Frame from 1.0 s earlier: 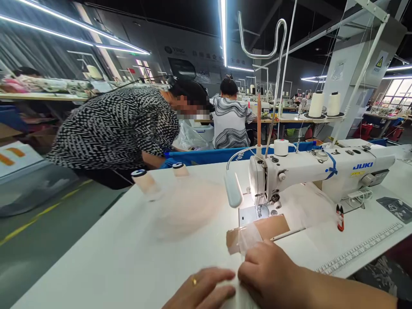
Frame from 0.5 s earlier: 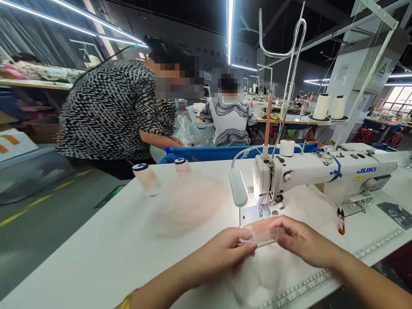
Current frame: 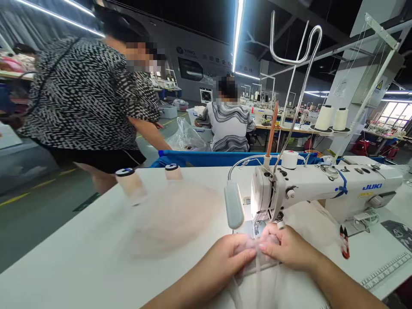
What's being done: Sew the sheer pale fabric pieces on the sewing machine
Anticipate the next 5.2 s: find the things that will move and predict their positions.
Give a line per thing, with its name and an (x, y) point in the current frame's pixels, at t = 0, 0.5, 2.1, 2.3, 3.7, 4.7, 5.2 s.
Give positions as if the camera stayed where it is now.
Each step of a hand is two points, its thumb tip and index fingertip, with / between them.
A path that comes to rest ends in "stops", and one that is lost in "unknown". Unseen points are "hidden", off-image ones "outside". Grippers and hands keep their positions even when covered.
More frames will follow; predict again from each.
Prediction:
sheer pale fabric piece: (259, 262) (259, 267) hidden (252, 261) (261, 262) (261, 255) (261, 241)

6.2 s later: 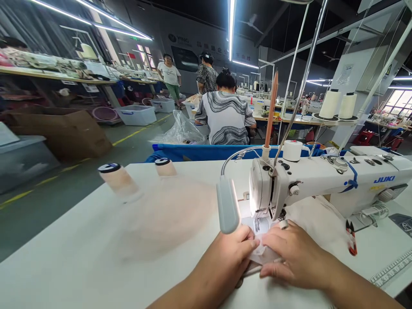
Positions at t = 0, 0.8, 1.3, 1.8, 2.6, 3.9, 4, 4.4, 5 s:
sheer pale fabric piece: (261, 252) (258, 243) (260, 253) (259, 249) (259, 241) (260, 250) stops
left hand: (250, 242)/(256, 255) (257, 258)/(254, 265) (252, 262)/(258, 273) (250, 254)/(258, 265) (249, 240)/(255, 252) (249, 271)/(253, 275) (249, 268)/(253, 277) (248, 270)/(258, 277) (247, 260)/(256, 262)
right hand: (255, 276)/(266, 256) (251, 271)/(264, 260) (258, 281)/(270, 271) (259, 264)/(267, 261) (262, 250)/(266, 251) (269, 256)/(271, 263) (272, 256)/(274, 264) (273, 255)/(275, 263) (272, 249)/(268, 254)

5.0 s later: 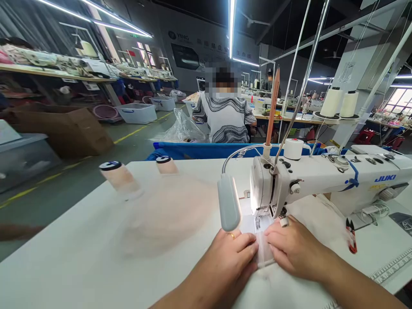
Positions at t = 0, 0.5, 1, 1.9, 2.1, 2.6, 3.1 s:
sheer pale fabric piece: (263, 245) (260, 244) (258, 241) (256, 227) (249, 228) (237, 258) (242, 257)
left hand: (247, 256)/(256, 259) (248, 262)/(261, 273) (244, 255)/(254, 266) (239, 237)/(251, 224) (238, 240)/(248, 222) (235, 234)/(237, 245) (228, 229)/(221, 243)
right hand: (272, 246)/(268, 251) (274, 254)/(272, 262) (273, 250)/(266, 256) (270, 237)/(261, 235) (268, 240)/(258, 242) (251, 279)/(233, 264) (271, 267)/(273, 275)

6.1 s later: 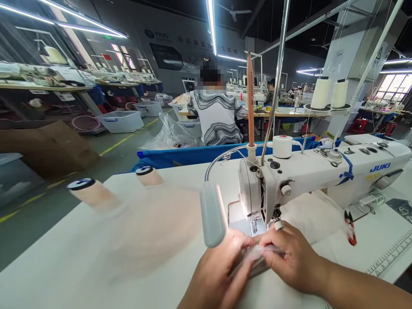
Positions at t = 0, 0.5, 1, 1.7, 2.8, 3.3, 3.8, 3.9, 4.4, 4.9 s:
sheer pale fabric piece: (257, 256) (258, 255) (258, 256) (270, 290) (263, 258) (263, 254) (259, 252) (256, 250) (261, 233) (260, 249)
left hand: (247, 254)/(253, 253) (247, 255)/(259, 243) (245, 253)/(256, 259) unknown
right hand: (265, 249)/(264, 254) (264, 249)/(265, 257) (265, 251)/(264, 257) (270, 294)/(275, 293) (268, 243)/(262, 250) (268, 236)/(263, 243) (259, 272)/(266, 259) (261, 272)/(267, 264) (268, 228)/(270, 247) (258, 279)/(275, 267)

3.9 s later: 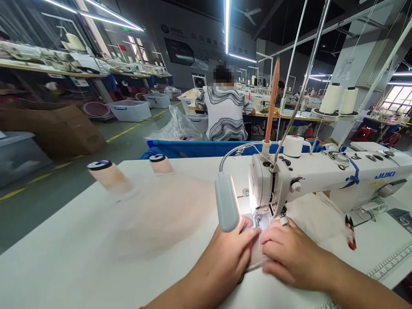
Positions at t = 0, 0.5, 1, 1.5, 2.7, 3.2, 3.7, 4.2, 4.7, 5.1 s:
sheer pale fabric piece: (257, 245) (264, 229) (262, 244) (260, 242) (257, 229) (257, 228) (255, 226) (259, 242) (259, 237) (257, 233)
left hand: (246, 242)/(259, 241) (254, 232)/(253, 243) (253, 250)/(262, 256) (251, 243)/(257, 251) (245, 232)/(253, 221) (245, 231)/(254, 220) (241, 232)/(242, 234) (247, 255)/(252, 265) (249, 253)/(255, 264) (247, 247)/(255, 258)
right hand: (261, 267)/(268, 259) (271, 224)/(272, 243) (259, 272)/(275, 263) (261, 261)/(268, 256) (263, 244)/(263, 237) (263, 245)/(263, 238) (267, 242)/(265, 237) (274, 249)/(266, 256) (273, 243)/(261, 245) (274, 240)/(264, 243)

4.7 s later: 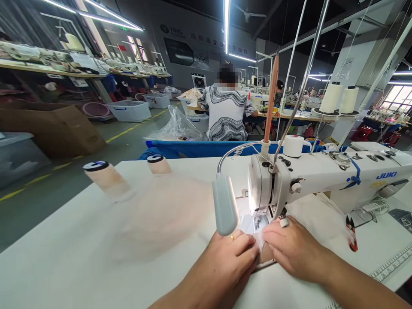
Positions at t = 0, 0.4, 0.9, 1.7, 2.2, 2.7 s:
sheer pale fabric piece: (259, 239) (257, 235) (258, 227) (252, 229) stops
left hand: (248, 255)/(254, 266) (247, 250)/(255, 260) (248, 238)/(256, 242) (244, 228)/(240, 240) (147, 157)/(153, 162) (147, 184)/(122, 194)
right hand: (273, 245)/(261, 246) (274, 242)/(264, 245) (268, 234)/(258, 229) (271, 232)/(262, 232) (273, 235)/(263, 240) (269, 256)/(256, 255)

